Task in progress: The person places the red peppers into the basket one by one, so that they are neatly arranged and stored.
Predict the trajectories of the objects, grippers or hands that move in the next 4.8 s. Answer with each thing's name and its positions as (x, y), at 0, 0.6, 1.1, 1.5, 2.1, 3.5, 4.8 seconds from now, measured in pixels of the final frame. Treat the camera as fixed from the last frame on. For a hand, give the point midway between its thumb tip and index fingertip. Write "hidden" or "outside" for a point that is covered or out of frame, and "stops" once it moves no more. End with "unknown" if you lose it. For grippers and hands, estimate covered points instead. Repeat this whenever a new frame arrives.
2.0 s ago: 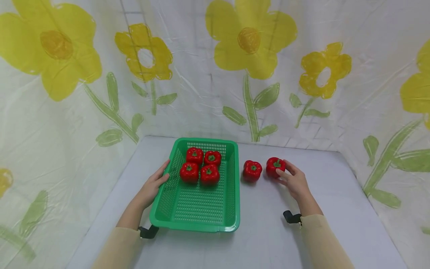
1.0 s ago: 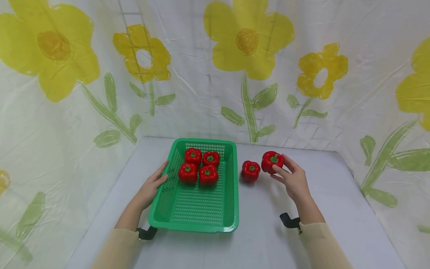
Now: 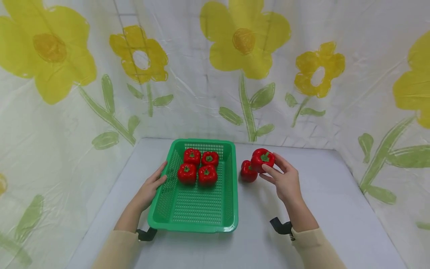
red bell pepper: (262, 161) (247, 165) (235, 170) (228, 173) (210, 180) (183, 195) (183, 202)
right hand: (266, 158) (251, 162) (237, 168) (229, 171) (212, 178) (182, 192) (182, 200)

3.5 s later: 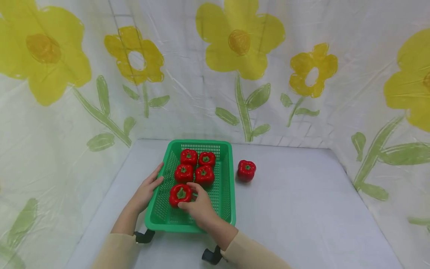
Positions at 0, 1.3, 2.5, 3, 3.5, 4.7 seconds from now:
right hand: (179, 193) (180, 201) (181, 194) (192, 189) (206, 180) (250, 162)

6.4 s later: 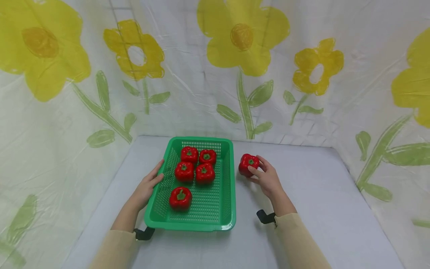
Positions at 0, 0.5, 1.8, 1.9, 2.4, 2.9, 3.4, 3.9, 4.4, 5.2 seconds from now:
red bell pepper: (249, 165) (251, 160) (226, 167) (225, 168) (216, 174) (212, 179) (207, 188) (204, 194) stops
right hand: (250, 161) (252, 156) (227, 162) (225, 164) (216, 170) (212, 175) (205, 184) (202, 190) stops

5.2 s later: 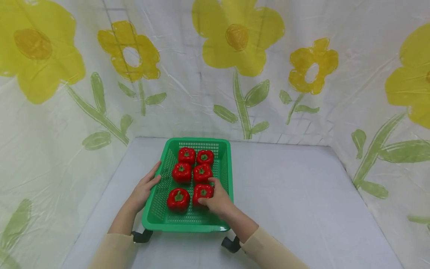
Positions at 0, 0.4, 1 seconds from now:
right hand: (200, 190) (203, 186) (217, 180)

